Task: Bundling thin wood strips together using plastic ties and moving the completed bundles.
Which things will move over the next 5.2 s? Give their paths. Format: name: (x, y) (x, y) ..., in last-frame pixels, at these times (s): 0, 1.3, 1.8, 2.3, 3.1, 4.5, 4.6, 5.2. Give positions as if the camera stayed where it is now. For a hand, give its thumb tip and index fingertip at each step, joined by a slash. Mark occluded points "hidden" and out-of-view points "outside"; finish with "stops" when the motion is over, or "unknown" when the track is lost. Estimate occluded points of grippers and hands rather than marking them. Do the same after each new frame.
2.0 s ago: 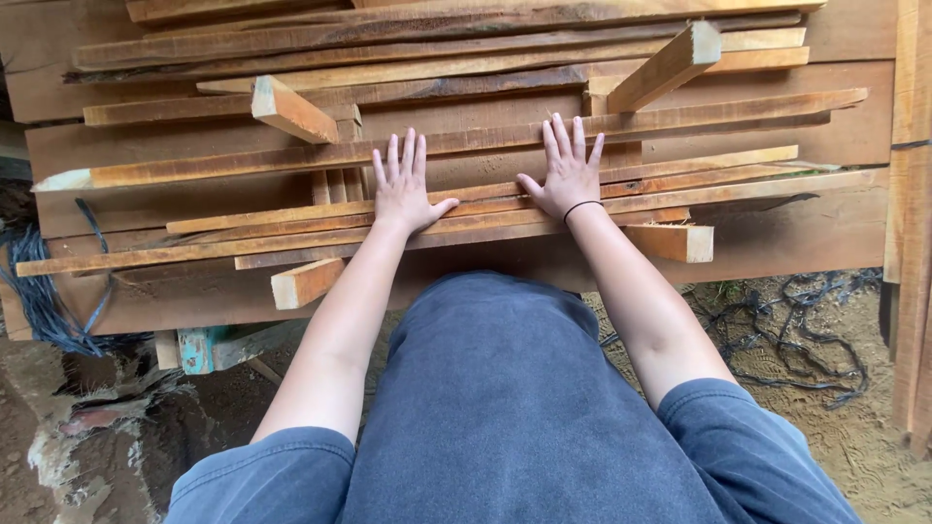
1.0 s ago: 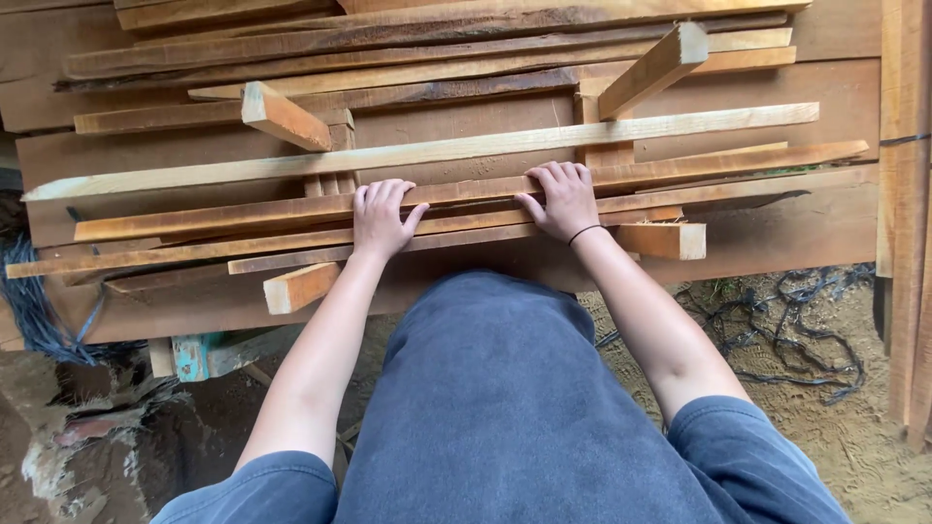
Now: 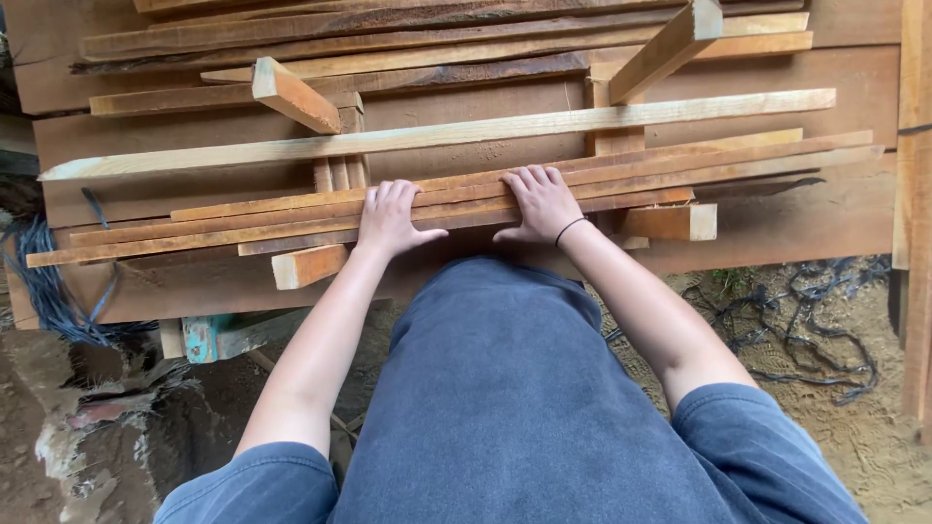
pale pointed wood strip: (449, 134) (449, 134) (456, 165) (469, 168) (466, 180) hidden hidden hidden
left hand: (440, 234)/(419, 192) (439, 172)/(404, 129) (432, 174)/(408, 166) (430, 172)/(409, 170) (423, 178)/(414, 186) (432, 239)/(435, 257) (420, 230)/(406, 251) (397, 206)/(400, 231)
right hand: (497, 237)/(503, 177) (521, 153)/(543, 120) (519, 156)/(542, 146) (515, 165)/(536, 157) (522, 176)/(534, 171) (535, 228)/(525, 162) (524, 233)/(535, 169) (562, 188)/(562, 210)

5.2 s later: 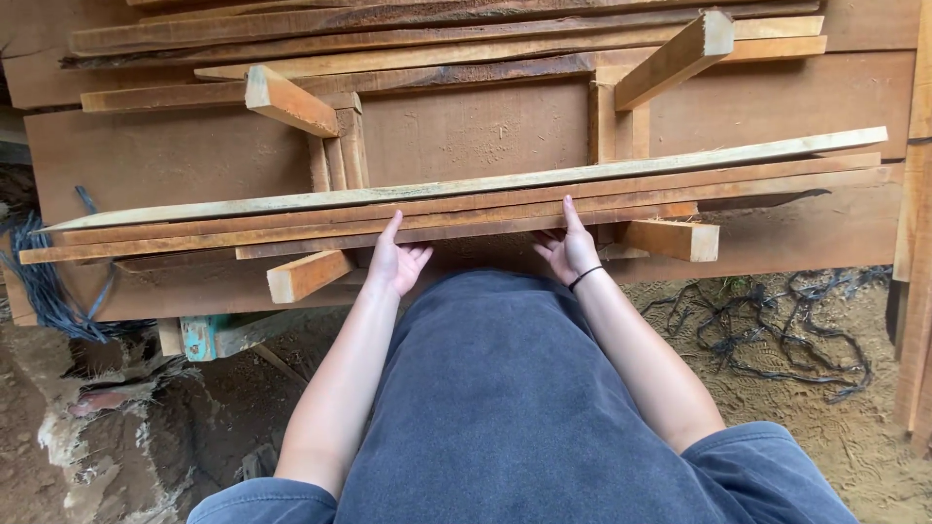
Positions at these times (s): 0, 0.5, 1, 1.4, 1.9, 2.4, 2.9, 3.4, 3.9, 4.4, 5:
bundle of thin wood strips: (466, 207) (466, 165) (465, 135) (436, 136) stops
dark blue plastic tie: (111, 271) (111, 271) (111, 271) (111, 271) (111, 271) (111, 271) (111, 271) (111, 271) (132, 228) (154, 118) (229, 89)
left hand: (400, 205)/(402, 229) (395, 151)/(404, 191) (411, 144)/(404, 166) (410, 178)/(406, 174) (441, 211)/(420, 185) (391, 224)/(373, 201) (242, 283)/(245, 277) (172, 253)/(159, 245) (184, 240)/(164, 228) (227, 159)/(176, 115) (292, 206)/(314, 202)
right hand: (567, 189)/(567, 210) (574, 148)/(564, 170) (588, 107)/(568, 138) (582, 153)/(577, 155) (553, 202)/(565, 178) (526, 224)/(535, 200) (249, 231)/(247, 202) (182, 276)/(173, 256) (173, 257)/(174, 228) (221, 146)/(221, 131) (272, 107)/(264, 98)

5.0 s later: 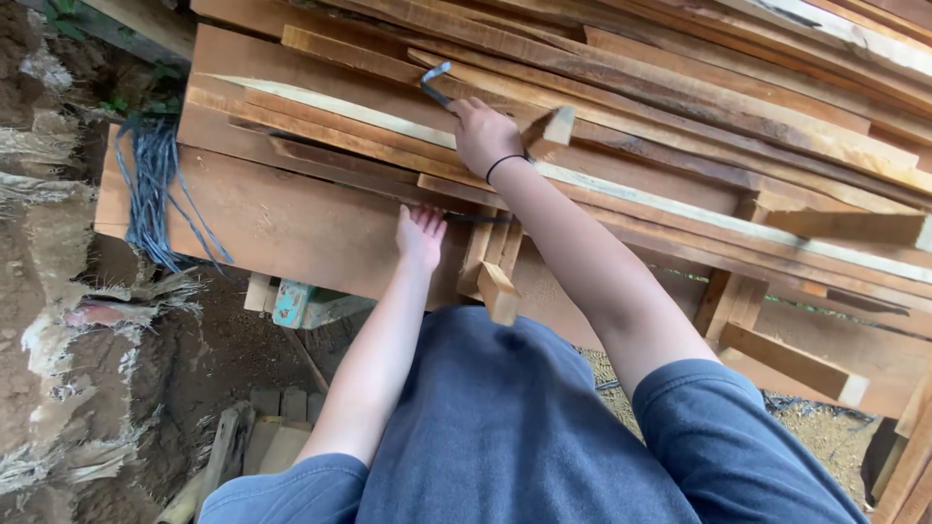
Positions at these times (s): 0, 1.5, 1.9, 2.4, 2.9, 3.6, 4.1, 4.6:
dark blue plastic tie: (444, 99) (478, 179) (477, 193) (475, 188) (466, 154) (460, 163) (463, 152) (459, 178)
left hand: (402, 202)/(417, 201) (469, 224)/(469, 222) (455, 218)/(463, 212) (458, 203)/(469, 196) (470, 154)/(460, 167) (446, 186)/(439, 180) (456, 182)/(448, 179) (457, 190)/(456, 185)
right hand: (461, 122)/(452, 109) (489, 156)/(480, 157) (473, 169)/(469, 159) (461, 164)/(456, 156) (459, 182)/(461, 183) (455, 177)/(467, 178) (457, 162)/(472, 174) (461, 162)/(474, 168)

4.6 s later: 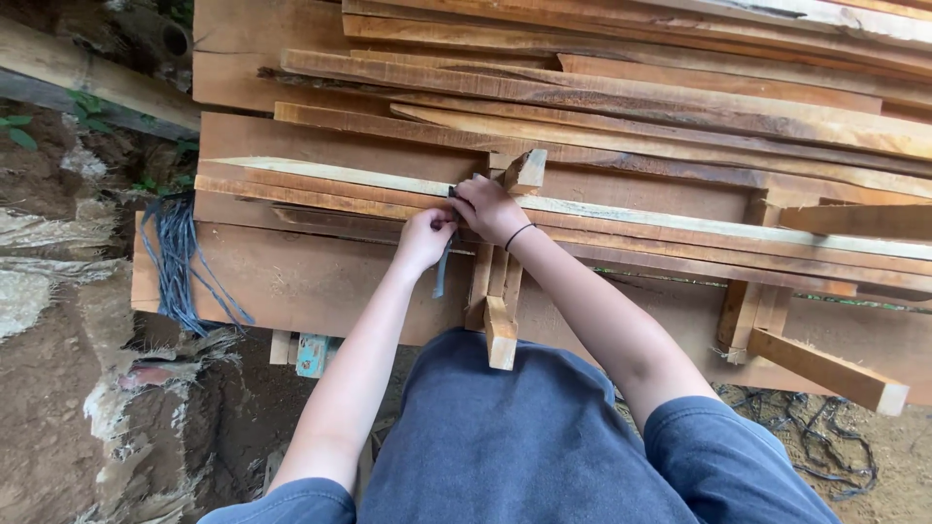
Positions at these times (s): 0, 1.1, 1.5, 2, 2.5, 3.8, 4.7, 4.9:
dark blue plastic tie: (450, 218) (457, 209) (447, 202) (447, 206) (457, 194) (461, 213) (461, 197) (463, 209)
left hand: (454, 225)/(453, 219) (454, 195)/(452, 196) (454, 202)/(454, 202) (464, 220)/(458, 225) (459, 172)/(452, 178) (459, 202)/(461, 204) (456, 196)/(458, 206) (458, 218)/(469, 235)
right hand: (452, 200)/(466, 204) (456, 177)/(460, 186) (450, 179)/(454, 185) (465, 168)/(461, 167) (460, 196)/(460, 199) (472, 201)/(467, 204) (459, 161)/(460, 174) (468, 166)/(466, 174)

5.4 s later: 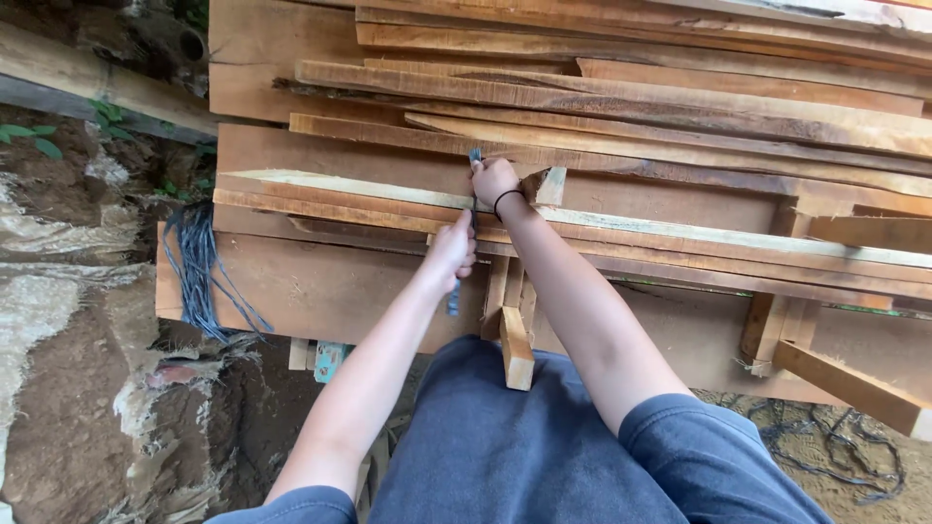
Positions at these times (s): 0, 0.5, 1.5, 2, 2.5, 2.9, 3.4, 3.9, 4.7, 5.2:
dark blue plastic tie: (472, 213) (474, 233) (466, 226) (471, 231) (468, 217) (470, 218) (475, 214) (476, 213) (464, 194) (463, 196)
left hand: (465, 211)/(472, 237) (469, 243)/(475, 271) (464, 176)/(467, 185) (462, 234)/(460, 261) (460, 213)/(471, 224) (466, 227)/(481, 237) (472, 226)/(480, 240) (472, 228)/(478, 244) (426, 171)/(430, 150) (463, 202)/(458, 193)
right hand: (472, 166)/(470, 175) (475, 185)/(478, 193) (473, 161)/(480, 169) (473, 181)/(478, 190) (465, 169)/(464, 186) (469, 176)/(471, 182) (471, 172)/(473, 183) (476, 191)/(469, 207) (466, 194)/(465, 194) (467, 188)/(465, 188)

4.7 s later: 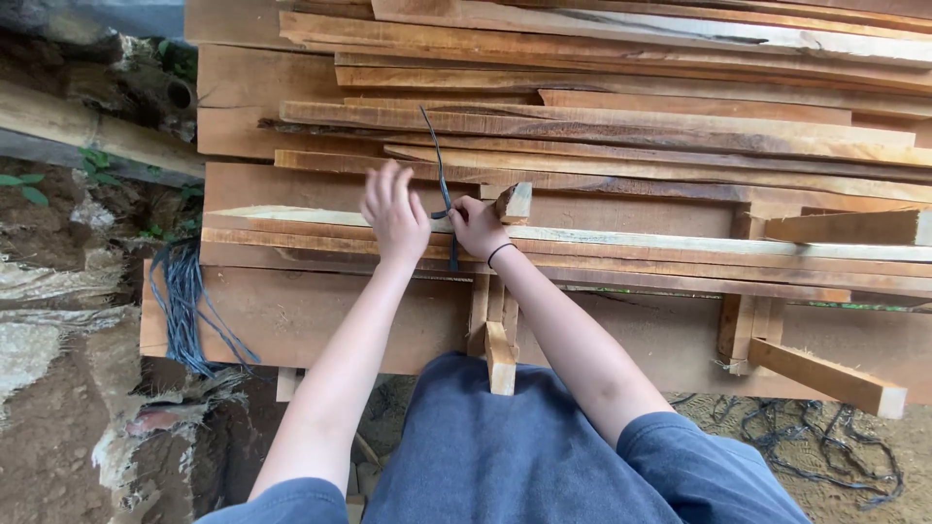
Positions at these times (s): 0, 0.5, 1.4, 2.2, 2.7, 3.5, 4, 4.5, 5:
dark blue plastic tie: (449, 213) (448, 216) (450, 222) (453, 216) (452, 220) (447, 233) (451, 212) (455, 219) (440, 245)
left hand: (411, 192)/(414, 172) (449, 220)/(444, 212) (444, 220)/(445, 217) (448, 215)/(447, 214) (449, 213)/(447, 215) (440, 181)/(434, 190) (440, 175)/(443, 188) (433, 187)/(425, 180) (417, 270)/(412, 259)
right hand: (451, 212)/(451, 213) (451, 207)/(450, 207) (461, 218)/(448, 209) (449, 221)/(458, 218) (450, 221)/(459, 218) (456, 287)/(465, 293) (462, 231)/(472, 217) (477, 223)/(482, 221) (498, 240)/(496, 240)

